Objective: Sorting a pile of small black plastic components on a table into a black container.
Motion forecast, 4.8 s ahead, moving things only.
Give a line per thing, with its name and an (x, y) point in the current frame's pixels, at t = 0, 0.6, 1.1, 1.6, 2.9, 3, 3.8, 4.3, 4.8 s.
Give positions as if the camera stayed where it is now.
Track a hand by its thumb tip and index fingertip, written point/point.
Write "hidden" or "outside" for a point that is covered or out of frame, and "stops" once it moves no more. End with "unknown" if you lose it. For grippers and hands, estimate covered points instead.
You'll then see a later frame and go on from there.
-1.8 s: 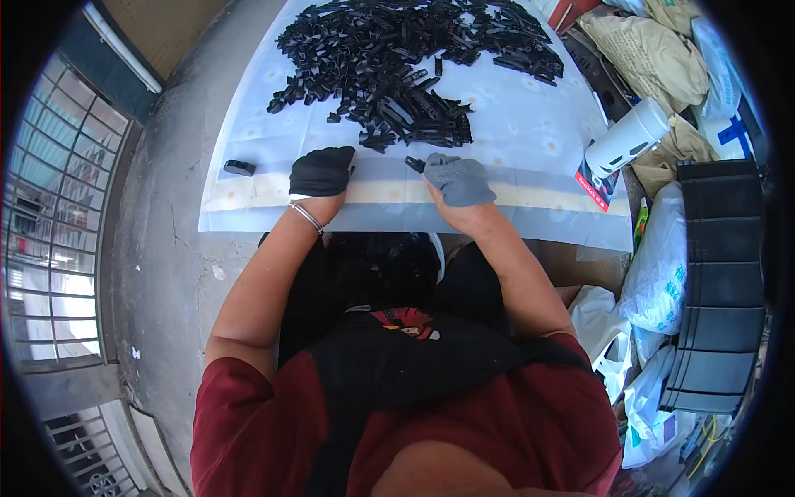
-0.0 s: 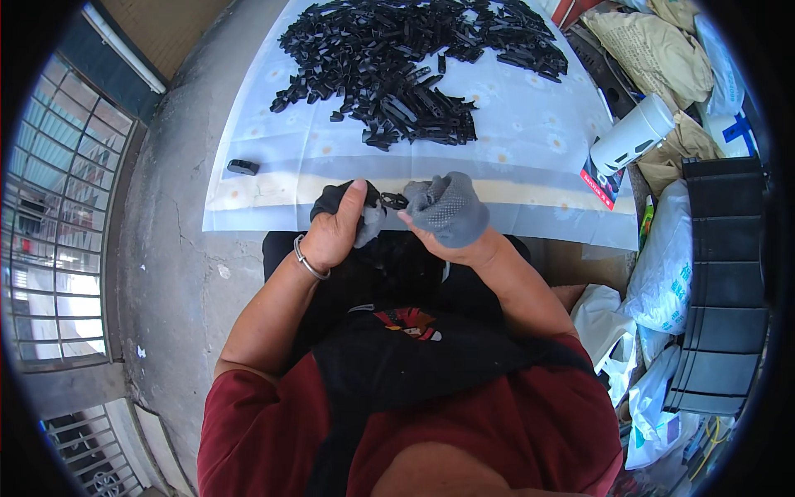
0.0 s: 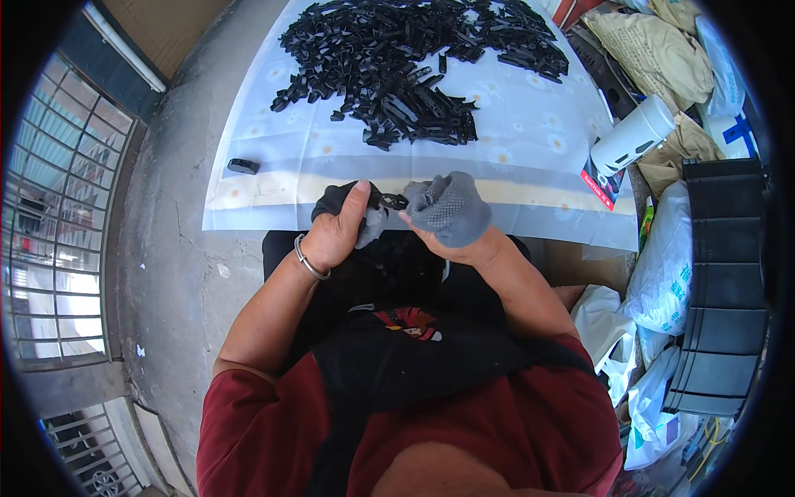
left hand: (361, 181)/(374, 211) (372, 179)/(377, 212) (381, 194)/(373, 207) (347, 76)/(342, 73) (335, 151)/(338, 133) (336, 151)/(336, 131) (359, 175)/(376, 195) (367, 179)/(371, 199) (348, 181)/(339, 176)
right hand: (401, 220)/(408, 208) (409, 225)/(412, 219) (391, 227)/(391, 220) (421, 191)/(420, 183) (416, 180)/(410, 172) (414, 178)/(408, 170) (393, 200)/(392, 186) (407, 212)/(400, 202) (403, 185)/(405, 171)

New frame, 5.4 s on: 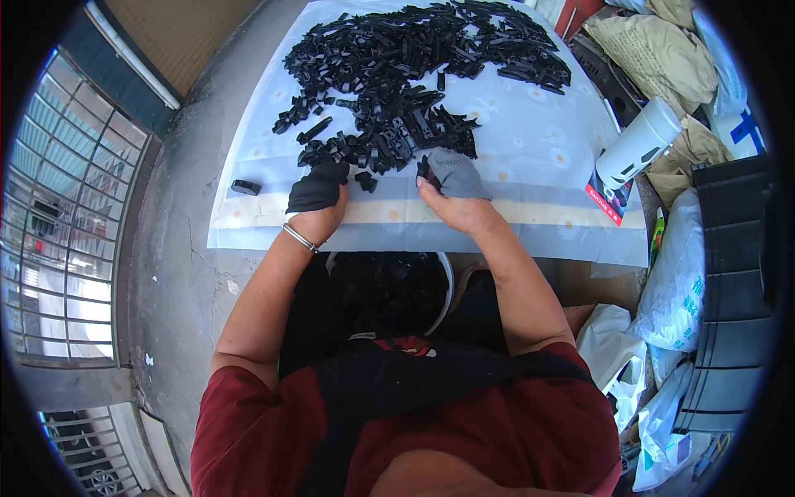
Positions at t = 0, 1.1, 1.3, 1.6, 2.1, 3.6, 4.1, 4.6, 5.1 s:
long black plastic clip: (427, 171) (383, 244) (390, 214) (393, 198) (389, 210) (394, 210) hidden hidden hidden
left hand: (339, 184)/(343, 171) (385, 240)/(394, 209) (381, 222)/(389, 219) (364, 198)/(377, 221) (366, 196)/(375, 224) (373, 189)/(375, 215) (375, 210)/(369, 226) (365, 188)/(368, 180) (358, 193)/(359, 180)
right hand: (423, 180)/(429, 173) (394, 251)/(384, 233) (389, 233)/(390, 221) (405, 213)/(403, 197) (404, 225)/(404, 215) (417, 229)/(409, 219) (385, 245)/(388, 232) (412, 159)/(408, 149) (429, 192)/(427, 180)

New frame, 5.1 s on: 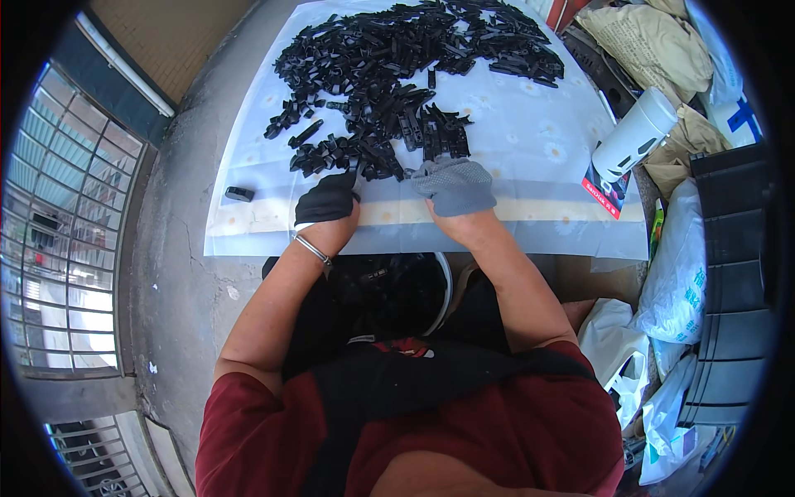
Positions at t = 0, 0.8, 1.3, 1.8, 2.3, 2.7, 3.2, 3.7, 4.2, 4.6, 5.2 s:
long black plastic clip: (412, 173) (381, 216) (379, 219) (384, 215) hidden hidden hidden hidden hidden hidden hidden
long black plastic clip: hidden hidden hidden hidden hidden hidden (405, 181) (373, 219) (376, 213) (363, 245) hidden
small black plastic cap: (332, 184) (332, 184) (332, 184) (332, 184) (332, 184) (330, 184) (356, 203) hidden hidden hidden hidden
left hand: (351, 195)/(352, 181) (367, 200)/(376, 219) (363, 195)/(368, 221) (355, 191)/(363, 218) (360, 222)/(364, 240) (323, 187)/(318, 182) (351, 205)/(344, 194) (367, 206)/(372, 212) (359, 199)/(365, 218) (351, 222)/(345, 231) (342, 184)/(344, 161)
right hand: (423, 192)/(420, 180) (389, 230)/(386, 207) (394, 237)/(392, 222) (397, 232)/(399, 222) (380, 252)/(375, 245) (397, 189)/(394, 179) (416, 179)/(413, 172) (376, 230)/(373, 210) (393, 233)/(389, 220) (383, 225)/(375, 212) (397, 173)/(396, 165)

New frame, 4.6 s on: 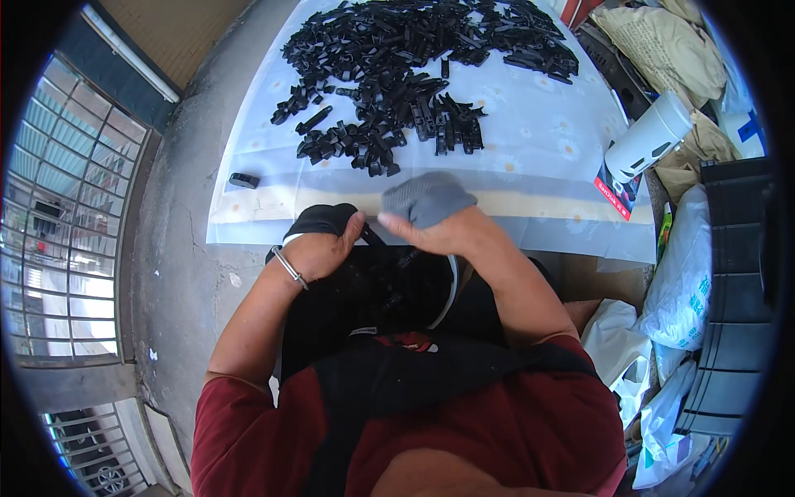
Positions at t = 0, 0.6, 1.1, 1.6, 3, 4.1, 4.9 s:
left hand: (360, 213)/(353, 222) (351, 173)/(353, 149) (364, 192)/(360, 191) (358, 180)/(375, 202) (371, 216)/(354, 217) (377, 192)/(382, 175) (386, 188)/(379, 174)
right hand: (393, 216)/(384, 203) (409, 164)/(408, 156) (390, 212)/(391, 200) (406, 211)/(404, 197) (394, 220)/(397, 205) (448, 168)/(441, 161) (425, 200)/(415, 186)

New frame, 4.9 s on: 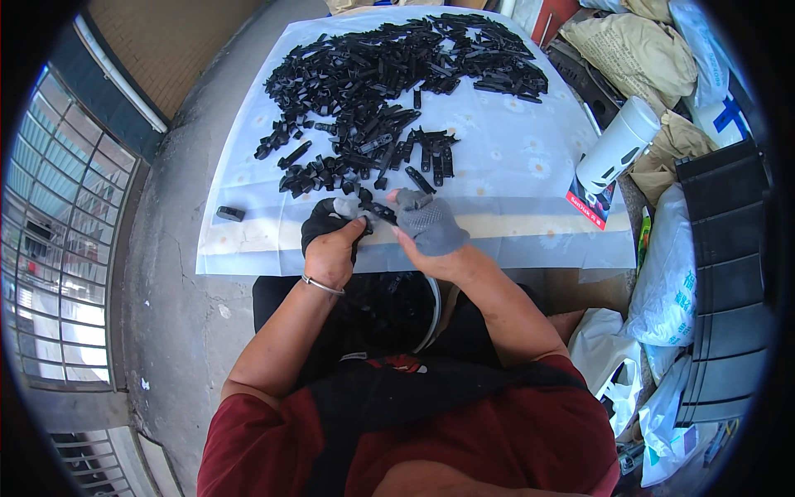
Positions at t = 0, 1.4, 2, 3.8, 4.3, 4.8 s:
long black plastic clip: (383, 212) (380, 234) (366, 255) hidden hidden hidden
long black plastic clip: (420, 180) (420, 180) (420, 180) (372, 251) (372, 241) (368, 250)
left hand: (363, 218)/(356, 205) (359, 213)/(363, 240) (355, 238)/(355, 255) (367, 255)/(372, 247) (349, 225)/(358, 250) (356, 236)/(364, 258)
right hand: (400, 227)/(390, 214) (393, 251)/(395, 244) (371, 269)/(373, 263) (375, 268)/(371, 249) (388, 255)/(387, 242) (377, 267)/(373, 256)

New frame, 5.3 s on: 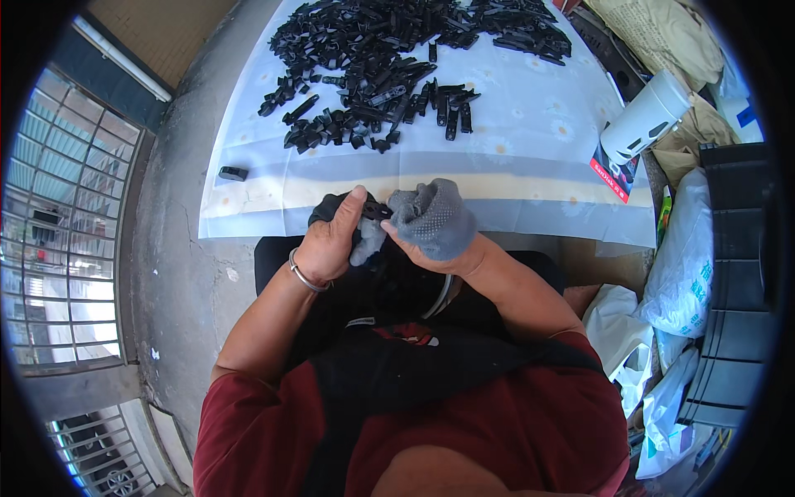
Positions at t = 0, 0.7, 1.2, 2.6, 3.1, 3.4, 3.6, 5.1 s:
long black plastic clip: hidden hidden hidden (373, 185) (394, 192) hidden hidden hidden
left hand: (358, 188)/(381, 209) (371, 194)/(373, 221) (376, 171)/(368, 155) (364, 174)/(376, 180) (380, 174)/(382, 198) (375, 209)/(371, 222) (374, 189)/(362, 184) (383, 196)/(380, 181)
right hand: (389, 227)/(390, 220) (395, 232)/(392, 222) (452, 143)/(443, 130) (387, 201)/(393, 186) (412, 213)/(406, 203) (395, 228)/(392, 218) (455, 149)/(447, 139) (410, 192)/(409, 174)

